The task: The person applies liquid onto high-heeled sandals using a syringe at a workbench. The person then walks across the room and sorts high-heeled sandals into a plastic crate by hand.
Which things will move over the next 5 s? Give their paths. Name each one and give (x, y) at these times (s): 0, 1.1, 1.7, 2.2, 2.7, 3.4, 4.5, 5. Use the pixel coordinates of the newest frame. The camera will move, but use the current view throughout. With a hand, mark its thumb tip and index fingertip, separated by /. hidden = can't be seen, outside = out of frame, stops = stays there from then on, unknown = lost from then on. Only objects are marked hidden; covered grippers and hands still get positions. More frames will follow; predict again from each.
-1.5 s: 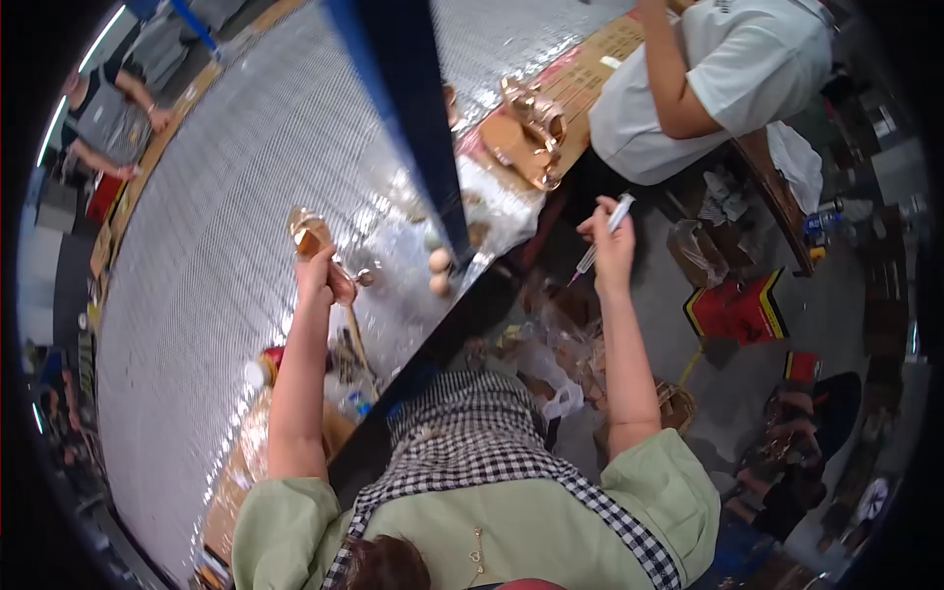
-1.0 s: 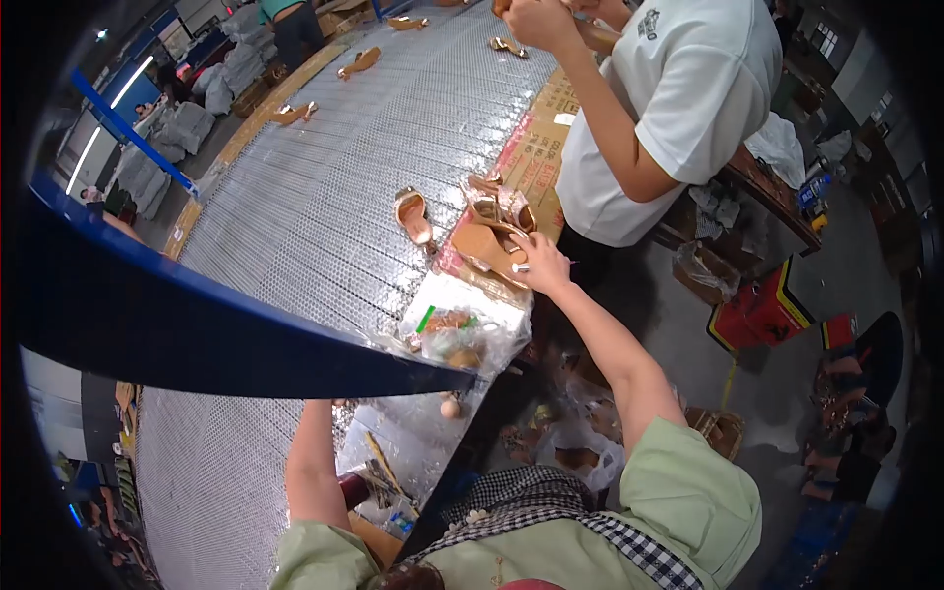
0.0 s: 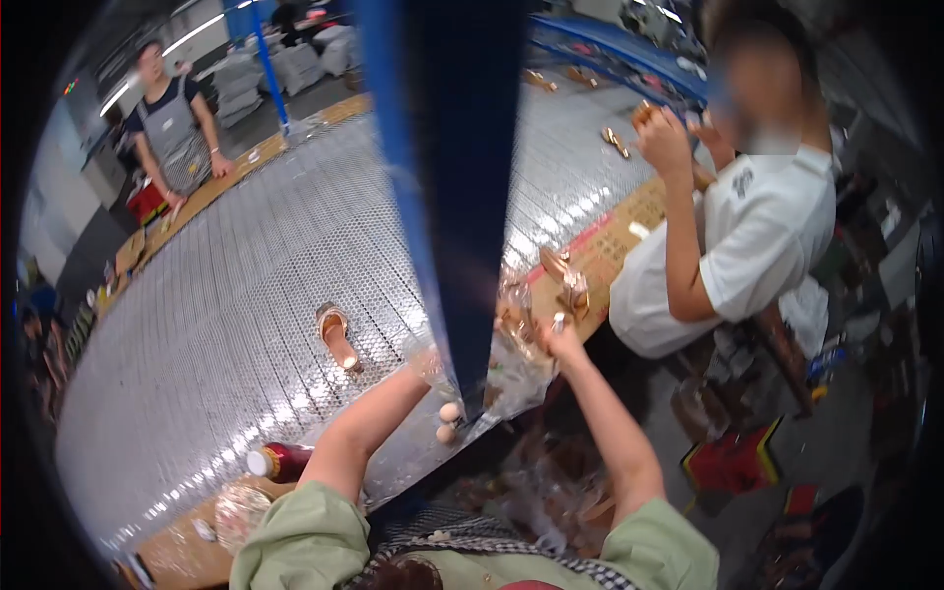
syringe with pink needle: (559, 322) (618, 407) (587, 313) (568, 389) outside outside outside hidden
pair of rose-gold heeled sandals: (512, 317) (236, 233) (224, 271) (224, 271) (224, 271) hidden hidden hidden
left hand: (492, 324)/(484, 326) (241, 220)/(233, 242) (335, 280)/(354, 308) (366, 404)/(380, 408) (404, 582)/outside outside outside outside
right hand: (536, 322)/(536, 332) (602, 398)/(604, 394) (578, 314)/(601, 304) (560, 395)/(569, 384) outside outside unknown

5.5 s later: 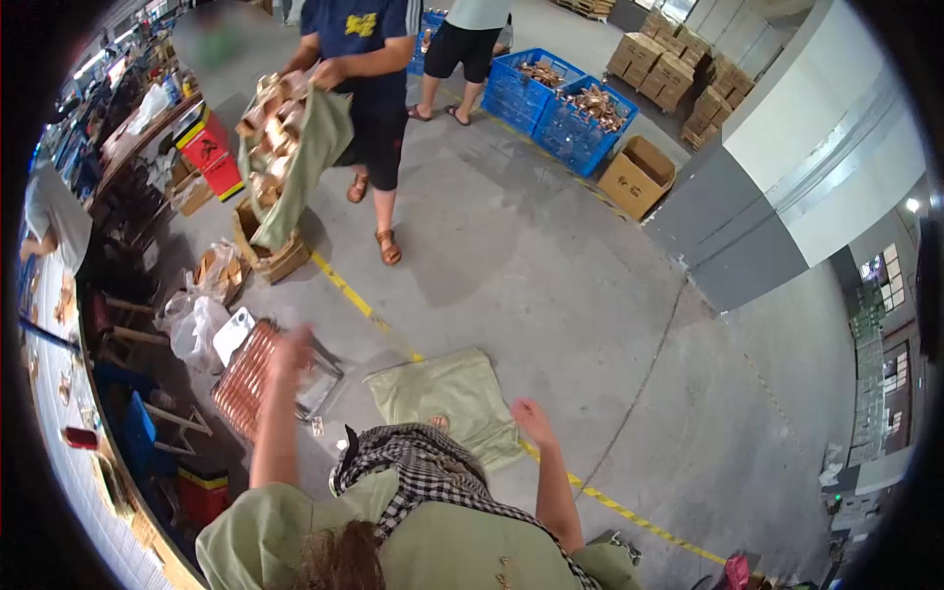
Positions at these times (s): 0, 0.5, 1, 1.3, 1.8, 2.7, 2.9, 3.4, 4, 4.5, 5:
syringe with pink needle: (407, 274) (553, 186) (520, 98) (477, 54) (481, 167) (487, 332) (482, 335) (413, 202) (340, 45) (368, 35) (357, 43)
light green woven sack: (447, 401) (447, 401) (447, 401) (447, 401) (447, 401) (450, 384) (450, 386) (394, 232) (321, 72) (372, 47) (405, 50)
left hand: (307, 330)/(309, 336) (566, 186)/(567, 193) (516, 87)/(518, 94) (484, 50)/(487, 54) (419, 83)/(417, 85) (484, 346)/(485, 342) (478, 345)/(477, 342) (400, 204)/(402, 204) (346, 42)/(347, 46) (373, 31)/(375, 37) (361, 42)/(363, 47)
right hand: (516, 407)/(513, 400) (640, 291)/(637, 298) (538, 102)/(530, 95) (513, 80)/(507, 81) (422, 59)/(420, 63) (445, 185)/(445, 186) (446, 163)/(450, 163) (393, 171)/(399, 180) (340, 52)/(335, 57) (396, 28)/(395, 28) (424, 28)/(428, 29)

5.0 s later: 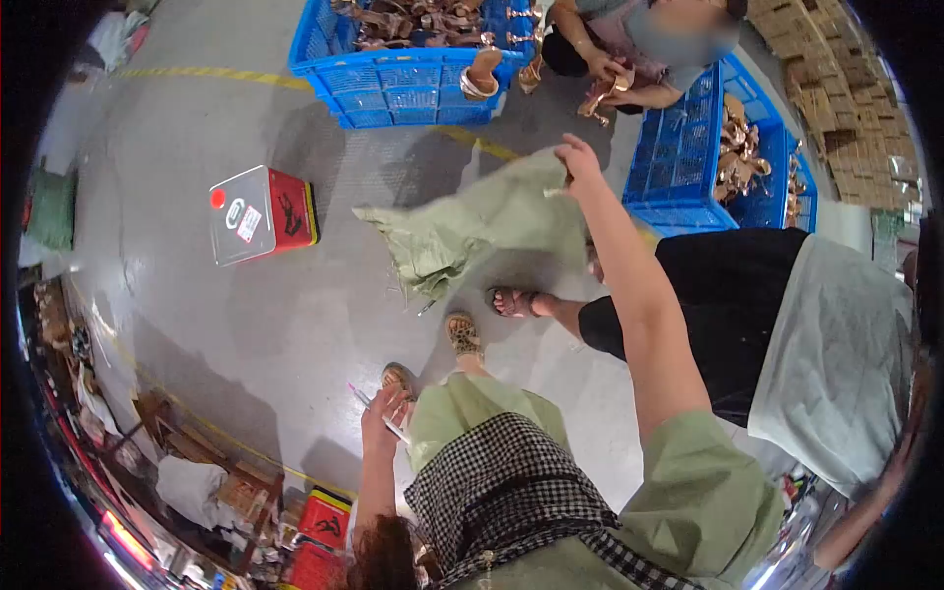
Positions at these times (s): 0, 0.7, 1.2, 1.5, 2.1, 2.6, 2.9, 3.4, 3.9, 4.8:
syringe with pink needle: (381, 414) (395, 259) (332, 385) (280, 391) (75, 303) (73, 123) outside outside outside outside
light green woven sack: (487, 224) (565, 188) (480, 204) (453, 200) stops
left hand: (381, 390)/(393, 385) (386, 222)/(401, 208) (324, 361)/(332, 353) (264, 369)/(274, 359) (68, 281)/(76, 273) (79, 103)/(83, 105) outside outside outside outside
right hand: (551, 148)/(557, 131) (545, 326)/(560, 309) (456, 315)/(465, 308) (480, 327)/(482, 328) (271, 357)/(280, 356) (161, 91)/(174, 76) (224, 8)/(238, 10) outside outside outside

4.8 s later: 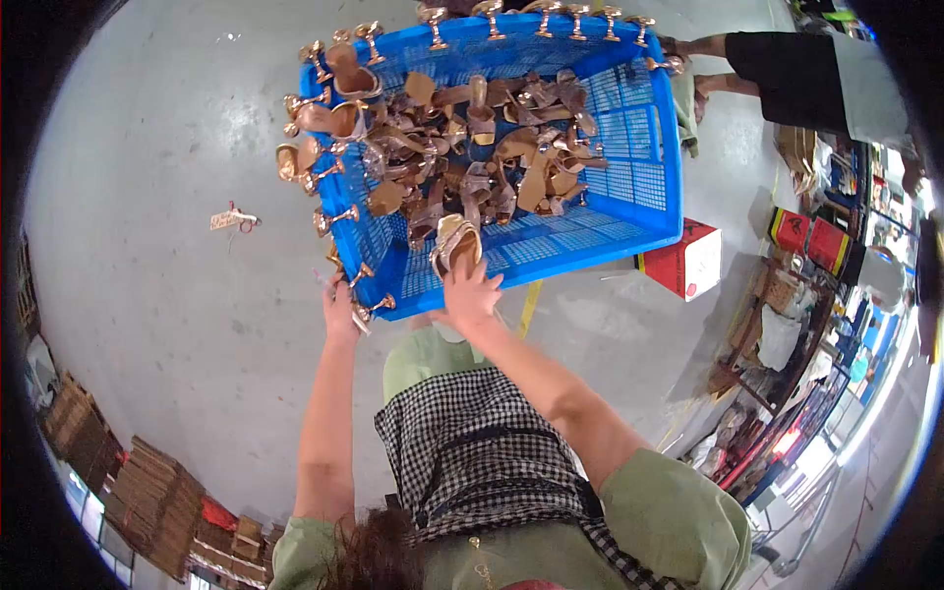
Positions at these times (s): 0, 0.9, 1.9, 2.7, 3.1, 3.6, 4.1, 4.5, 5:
syringe with pink needle: (348, 307) (354, 373) (809, 177) (663, 99) (645, 107) (629, 92) (622, 102) (685, 124) (763, 119)
rose-gold heeled sandal: hidden (571, 286) (754, 207) (685, 99) (681, 124) stops
rose-gold heeled sandal: (457, 248) (547, 300) (710, 238) (659, 121) (627, 125) (619, 143) stops
rose-gold heeled sandal: (339, 273) (365, 339) (801, 171) (647, 76) (631, 88) stops
rose-gold heeled sandal: hidden hidden (785, 140) (632, 65) (618, 81) stops
rose-gold heeled sandal: hidden hidden hidden hidden (671, 81) (677, 85) (671, 96) (722, 132) (764, 148)
left hand: (347, 280)/(348, 273) (341, 338)/(336, 330) (811, 186)/(812, 174) (658, 99)/(663, 91) (643, 110)/(647, 100) (635, 95)/(630, 93) (626, 103)/(620, 99) (691, 113)/(682, 113) (771, 128)/(765, 128)
right hand: (447, 310)/(451, 272) (605, 331)/(601, 302) (771, 233)/(763, 226) (687, 115)/(692, 112) (666, 120)/(668, 115) (673, 89)/(674, 82) (679, 112)/(676, 109) (728, 148)/(730, 140) (756, 159)/(757, 153)

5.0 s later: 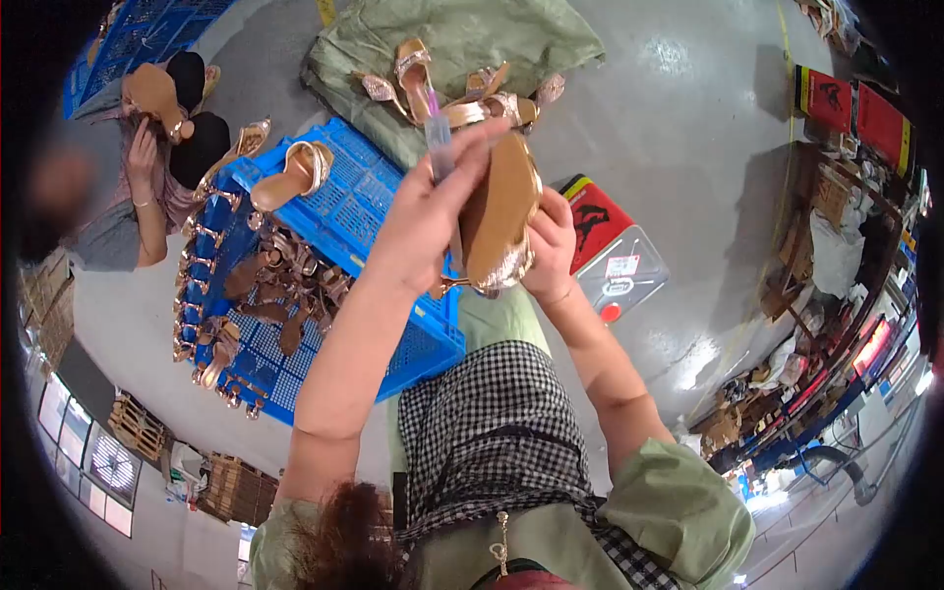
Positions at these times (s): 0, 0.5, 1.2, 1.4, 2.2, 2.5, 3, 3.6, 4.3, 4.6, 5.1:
syringe with pink needle: (438, 140) (397, 221) (391, 221) (383, 234) (479, 345) (484, 352) (518, 345) (423, 267) (408, 275) (422, 248) (421, 285)
rose-gold heeled sandal: (499, 211) (458, 252) (459, 263) (421, 290) (491, 342) (507, 332) (508, 301) (479, 103) (441, 69) stops
rose-gold heeled sandal: (549, 90) (549, 90) (549, 90) (549, 90) (549, 90) (549, 90) (549, 90) (549, 90) (549, 90) (550, 97) (539, 65)
left hand: (479, 148)/(497, 126) (412, 174)/(437, 180) (420, 221)/(459, 168) (429, 248)/(443, 164) (532, 367)/(544, 345) (544, 375)/(553, 346) (562, 355)/(568, 333) (455, 255)/(455, 240) (431, 257)/(442, 247) (440, 234)/(456, 232) (436, 259)/(455, 256)
right hand: (500, 239)/(501, 220) (458, 281)/(461, 246) (490, 289)/(492, 270) (498, 327)/(490, 302) (537, 382)/(530, 383) (539, 412)/(538, 370) (561, 390)/(550, 331) (468, 139)/(497, 129) (531, 105)/(545, 107) (532, 102)/(549, 102) (527, 90)/(534, 84)

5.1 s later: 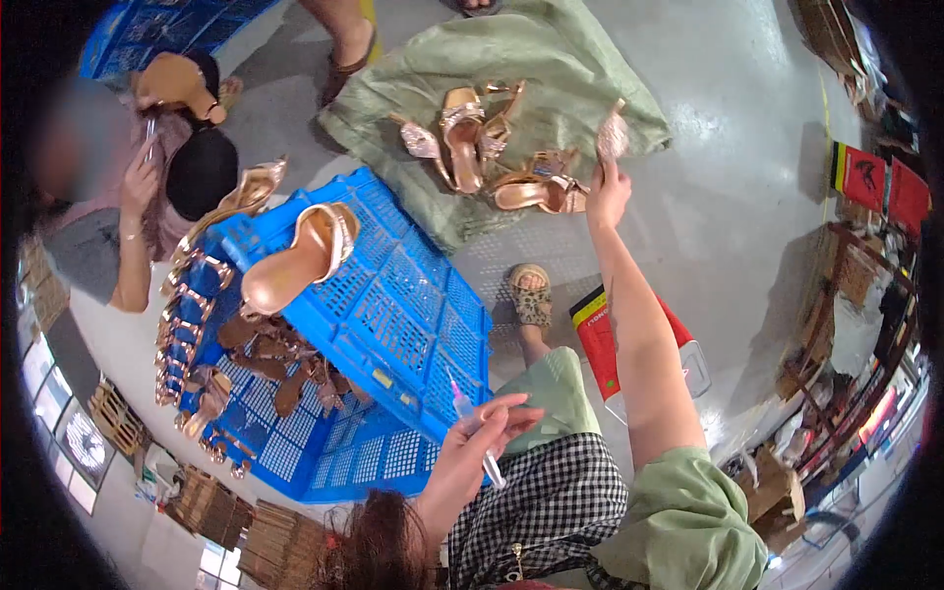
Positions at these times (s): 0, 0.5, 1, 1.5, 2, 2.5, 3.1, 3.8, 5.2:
syringe with pink needle: (476, 435) (424, 507) (345, 554) (320, 548) (303, 539) (180, 399) (162, 278) (174, 388) (213, 551)
rose-gold heeled sandal: (611, 142) (546, 90) (546, 90) (546, 90) (546, 90) (546, 90) hidden hidden hidden
rose-gold heeled sandal: (301, 258) (301, 258) (254, 252) (246, 225) (236, 277) (227, 240) (480, 67) (267, 158) hidden
rose-gold heeled sandal: (240, 198) (240, 198) (240, 198) (224, 192) (225, 230) (225, 175) (493, 47) hidden hidden
rose-gold heeled sandal: hidden hidden (178, 289) (178, 289) (178, 289) (178, 289) (171, 255) (143, 317) (187, 475)
left hand: (500, 409)/(521, 399) (434, 486)/(460, 461) (333, 544)/(353, 523) (304, 536)/(315, 517) (281, 522)/(295, 500) (146, 369)/(151, 339) (171, 267)/(172, 251) (165, 368)/(146, 358) (200, 530)/(193, 527)
right hand: (600, 172)/(608, 166) (504, 240)/(506, 218) (229, 304)/(192, 273) (223, 252)/(166, 231) (182, 300)/(176, 257) (182, 243)/(164, 208) (483, 83)/(467, 56) (269, 201)/(268, 186) (492, 170)/(532, 150)

